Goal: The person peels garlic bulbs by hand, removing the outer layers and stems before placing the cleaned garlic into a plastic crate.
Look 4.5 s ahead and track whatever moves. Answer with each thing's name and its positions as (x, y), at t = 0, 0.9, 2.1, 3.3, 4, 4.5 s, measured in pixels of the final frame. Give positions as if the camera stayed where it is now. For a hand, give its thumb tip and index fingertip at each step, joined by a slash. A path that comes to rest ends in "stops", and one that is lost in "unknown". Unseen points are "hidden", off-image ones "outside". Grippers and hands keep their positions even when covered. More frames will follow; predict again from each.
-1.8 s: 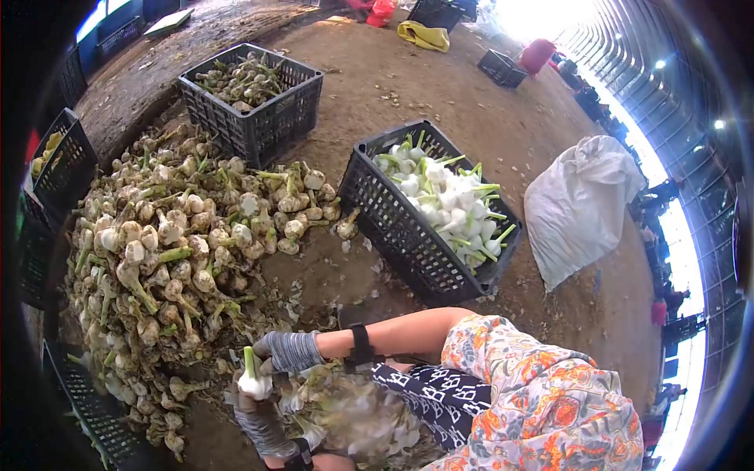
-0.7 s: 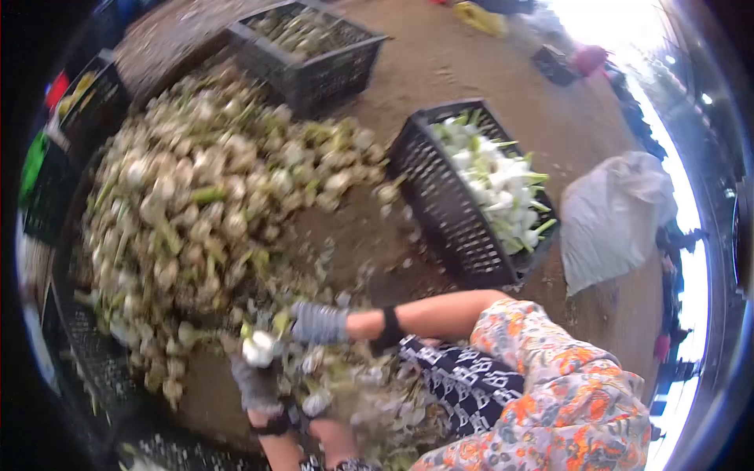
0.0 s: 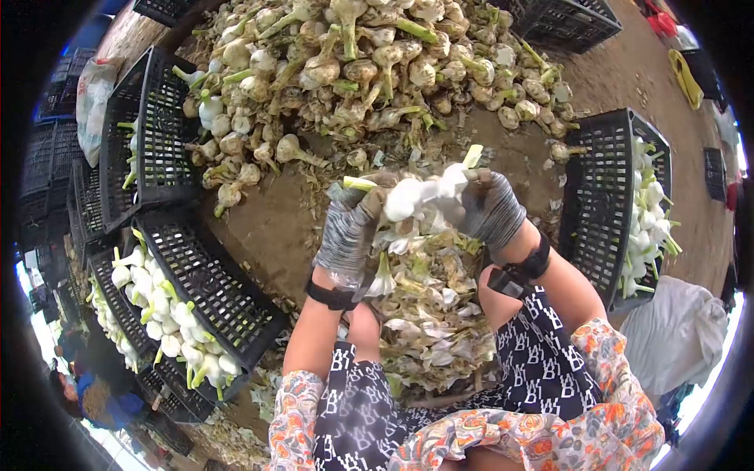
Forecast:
garlic bulb with green stem: (403, 198) (395, 192) (400, 200) (328, 191) hidden hidden
large garlic bulb with green stem: (290, 148) (290, 148) (290, 148) (290, 148) (350, 180) (402, 210)
left hand: (381, 192)/(391, 176) (370, 186)/(393, 182) (382, 190)/(380, 192) (300, 187)/(318, 183) (291, 159)/(290, 147) (423, 239)/(399, 188)
right hand: (467, 190)/(444, 184) (462, 162)/(447, 153) (410, 193)/(413, 189) (432, 202)/(430, 191) (429, 229)/(421, 211) (407, 193)/(409, 190)

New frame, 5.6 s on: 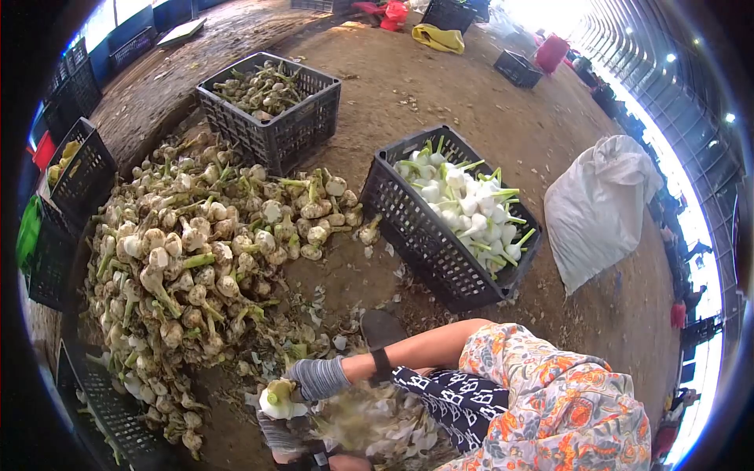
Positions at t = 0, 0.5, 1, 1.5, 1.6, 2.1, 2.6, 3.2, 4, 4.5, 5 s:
large garlic bulb with green stem: (279, 398) (283, 396) (276, 394) (269, 405) (270, 409) (254, 398) (249, 399) (252, 405) hidden hidden hidden
left hand: (268, 395)/(275, 383) (260, 397)/(274, 381) (269, 399)/(268, 389) (260, 406)/(256, 394) (256, 410)/(254, 394) (251, 405)/(256, 383) (252, 398)/(259, 384) (250, 403)/(261, 388) (178, 425)/(167, 422) (213, 404)/(212, 394) (292, 391)/(263, 376)
right hand: (295, 396)/(292, 390) (296, 390)/(293, 390) (287, 386)/(282, 385) (270, 355)/(266, 362) (271, 356)/(269, 366) (288, 360)/(290, 382) (268, 401)/(249, 380) (260, 361)/(249, 358) (307, 392)/(293, 377) (283, 407)/(272, 385) (269, 375)/(274, 367)

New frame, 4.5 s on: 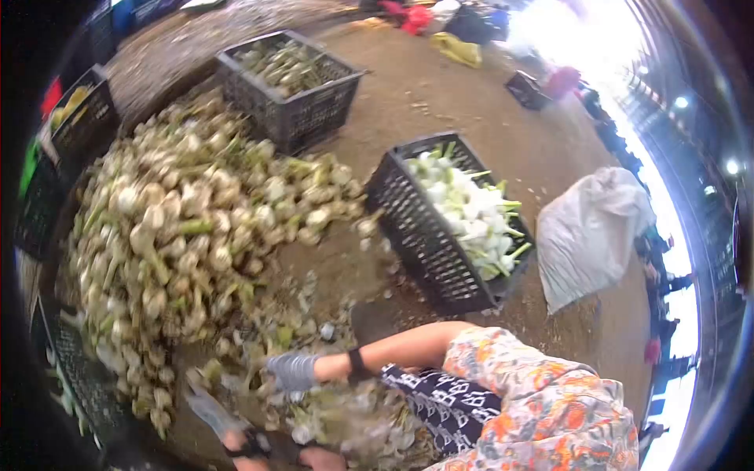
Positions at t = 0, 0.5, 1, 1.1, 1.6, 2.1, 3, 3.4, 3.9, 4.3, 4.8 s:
garlic bulb with slim green stem: hidden (261, 368) (253, 368) (250, 370) (249, 372) (256, 381) (271, 388) (241, 373) (254, 373) (265, 382) (258, 386)
left hand: (190, 381)/(189, 370) (282, 373)/(249, 356) (265, 370)/(245, 356) (256, 373)/(247, 356) (241, 385)/(241, 359) (230, 365)/(254, 379) (245, 398)/(245, 382) (226, 381)/(228, 373) (238, 374)/(236, 372) (250, 377)/(248, 373) (243, 385)/(240, 379)
right hand: (267, 390)/(256, 366) (257, 355)/(260, 348) (277, 357)/(259, 353) (271, 357)/(260, 350) (257, 358)/(254, 353) (274, 369)/(268, 365) (284, 376)/(280, 371) (286, 342)/(266, 333) (262, 351)/(266, 352) (263, 369)/(269, 366) (286, 359)/(281, 351)

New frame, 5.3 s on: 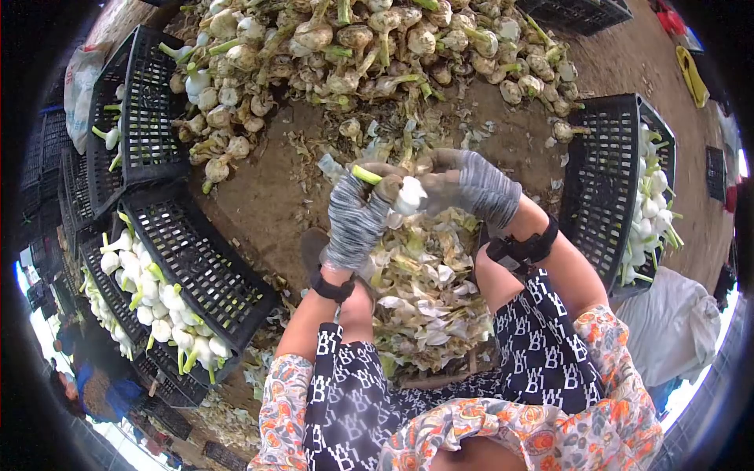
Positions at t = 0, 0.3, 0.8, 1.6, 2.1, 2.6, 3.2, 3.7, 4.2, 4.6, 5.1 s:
garlic bulb with slim green stem: (408, 194) (407, 194) (439, 193) hidden hidden hidden hidden hidden hidden hidden hidden
small garlic bulb with thin stem: (350, 128) (350, 128) (350, 127) (351, 125) (418, 161) (417, 168) (415, 176) (404, 164) (395, 164) (422, 173) (382, 155)
left hand: (398, 178)/(392, 171) (402, 184)/(395, 173) (417, 181)/(414, 168) (355, 136)/(339, 119) (418, 173)/(411, 150) (428, 190)/(409, 149) (388, 162)/(412, 158) (404, 178)/(383, 149) (371, 142)/(388, 148) (414, 178)/(408, 156) (355, 150)/(370, 142)
right hand: (423, 175)/(417, 176) (423, 188)/(425, 168) (458, 195)/(443, 173) (457, 157)/(448, 151) (437, 155)/(428, 145) (437, 159)/(430, 156) (440, 179)/(427, 166) (417, 174)/(418, 166) (423, 180)/(414, 167) (447, 166)/(431, 159) (477, 212)/(460, 204)

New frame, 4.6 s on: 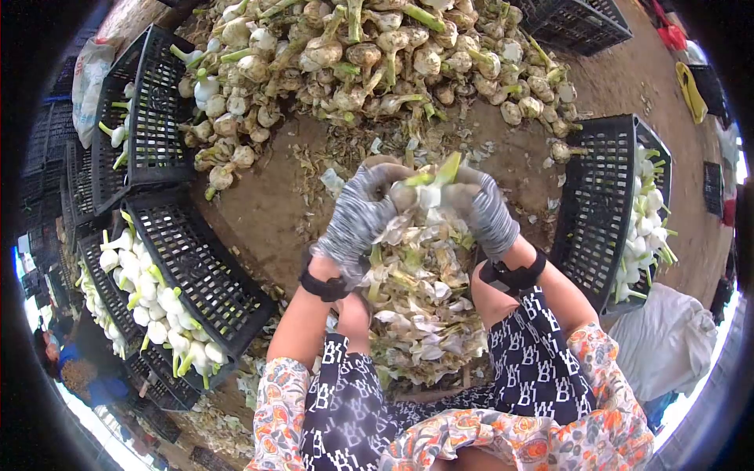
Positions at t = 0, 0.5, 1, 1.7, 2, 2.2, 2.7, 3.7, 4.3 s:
small garlic bulb with thin stem: (424, 192) (386, 174) (435, 189) hidden hidden hidden hidden hidden hidden
garlic bulb with long green stem: (363, 54) (363, 54) (363, 54) (419, 114) (444, 143) (441, 165) (428, 178) (430, 197) (410, 183)
left hand: (416, 196)/(411, 175) (361, 167)/(374, 160) (415, 185)/(413, 171) (404, 49)/(403, 30) (451, 143)/(442, 121) (451, 189)/(430, 147) (442, 201)/(419, 156) (429, 193)/(418, 173) (390, 176)/(405, 163)
right hand: (448, 186)/(433, 179) (475, 231)/(459, 223) (455, 201)/(446, 164) (476, 177)/(465, 150) (451, 157)/(458, 127) (465, 155)/(455, 151) (454, 170)/(441, 162) (451, 201)/(451, 190) (460, 227)/(452, 223)

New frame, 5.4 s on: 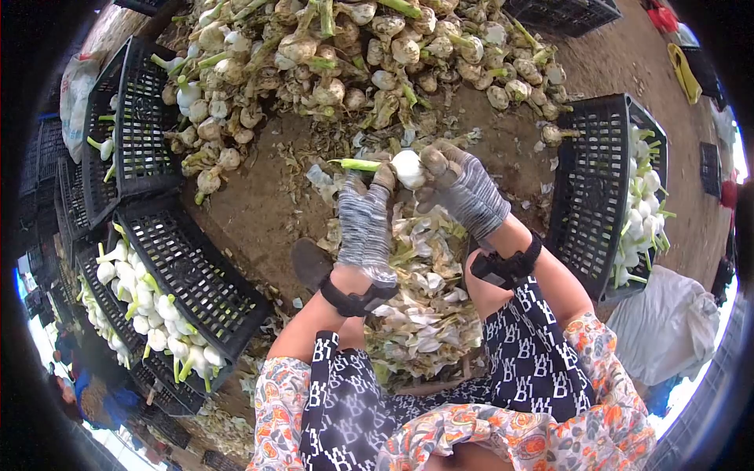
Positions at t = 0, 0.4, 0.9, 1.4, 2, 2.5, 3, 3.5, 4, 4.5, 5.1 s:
garlic bulb with long green stem: (406, 167) (407, 163) (405, 167) (404, 161) (402, 181) (401, 181) (397, 178) (441, 198) hidden hidden hidden
garlic bulb with dry stem: hidden hidden hidden hidden hidden hidden hidden (448, 148) (448, 148) (408, 169) (366, 187)
left hand: (386, 165)/(388, 159) (385, 161)/(385, 155) (386, 165)/(386, 159) (390, 166)/(384, 157) (390, 162)/(380, 161) (387, 164)/(378, 164) (373, 163)/(372, 168) (425, 195)/(417, 181) (407, 172)/(405, 152) (420, 189)/(400, 153) (378, 209)/(361, 165)
right hand: (424, 156)/(417, 167) (426, 158)/(417, 167) (426, 162)/(418, 168) (424, 165)/(422, 159) (420, 166)/(417, 169) (424, 176)/(418, 168) (432, 175)/(430, 168) (463, 191)/(446, 179) (516, 168)/(504, 151) (429, 153)/(425, 152) (385, 174)/(384, 172)

